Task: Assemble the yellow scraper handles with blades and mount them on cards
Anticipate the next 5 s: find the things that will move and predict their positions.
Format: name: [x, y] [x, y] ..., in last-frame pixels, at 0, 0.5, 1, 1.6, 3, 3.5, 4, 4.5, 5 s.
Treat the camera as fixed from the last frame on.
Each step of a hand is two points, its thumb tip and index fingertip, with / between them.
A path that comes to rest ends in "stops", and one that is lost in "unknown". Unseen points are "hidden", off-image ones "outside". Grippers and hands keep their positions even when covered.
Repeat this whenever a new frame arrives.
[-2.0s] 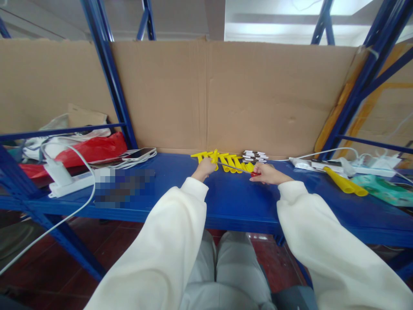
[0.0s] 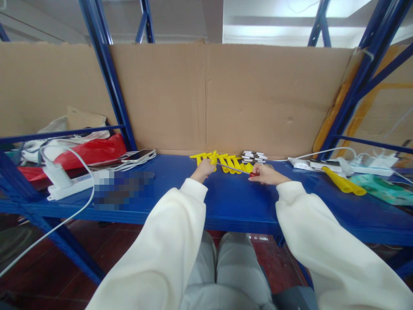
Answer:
yellow scraper handle: [211, 164] [212, 166] [212, 175] [214, 177] [213, 178] [213, 178] [214, 172] stops
left hand: [213, 169]/[215, 168] [215, 168]/[215, 168] [220, 173]/[221, 169] [222, 175]/[221, 172] [221, 174]/[221, 169] [221, 173]/[222, 167] [218, 169]/[219, 158] [222, 174]/[231, 167] [222, 172]/[230, 165]
right hand: [245, 179]/[252, 174] [247, 179]/[254, 173] [250, 178]/[256, 176] [249, 180]/[254, 176] [248, 180]/[255, 180] [249, 179]/[257, 179] [250, 179]/[256, 178] [251, 180]/[252, 179] [262, 167]/[255, 167]

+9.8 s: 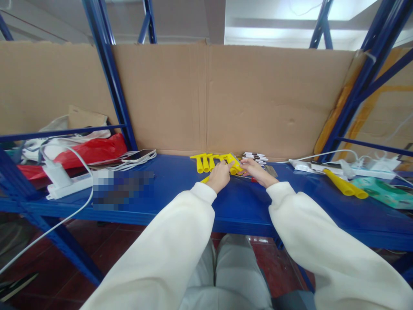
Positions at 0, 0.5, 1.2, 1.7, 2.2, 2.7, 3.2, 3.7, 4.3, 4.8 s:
yellow scraper handle: [220, 172] [222, 172] [222, 173] [224, 176] [225, 176] [226, 177] [227, 177] stops
left hand: [226, 170]/[234, 162] [226, 173]/[237, 165] [227, 166]/[228, 150] [233, 168]/[229, 151] [234, 170]/[231, 154] [236, 170]/[235, 156] [238, 173]/[238, 157] [239, 175]/[239, 158] stops
right hand: [237, 167]/[239, 163] [237, 166]/[240, 160] [269, 172]/[264, 173] [269, 172]/[264, 173] [268, 174]/[265, 175] [266, 174]/[264, 177] [245, 159]/[249, 162] [241, 161]/[244, 164] [240, 162]/[244, 166] [241, 159]/[244, 160]

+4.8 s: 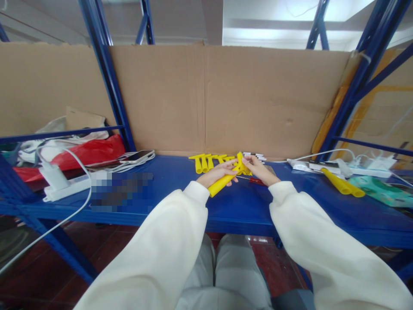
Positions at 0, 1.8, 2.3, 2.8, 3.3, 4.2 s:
red-handled screwdriver: [252, 180] [252, 176] [252, 167] stops
yellow scraper handle: [227, 178] [214, 174] stops
left hand: [238, 174]/[240, 158] [222, 166]/[215, 156] [218, 169]/[215, 158] stops
right hand: [239, 159]/[242, 160] [253, 179]/[257, 176] [256, 170]/[257, 168] [256, 169]/[257, 167] [256, 169]/[258, 168] [253, 171]/[259, 168]

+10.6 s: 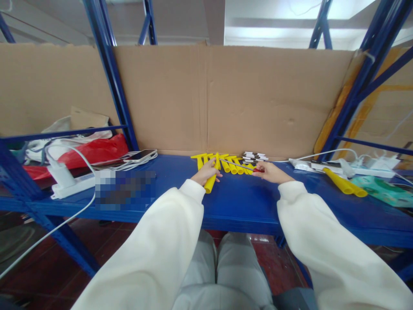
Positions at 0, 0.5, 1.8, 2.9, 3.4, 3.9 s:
red-handled screwdriver: [250, 169] hidden [250, 169] [253, 176] stops

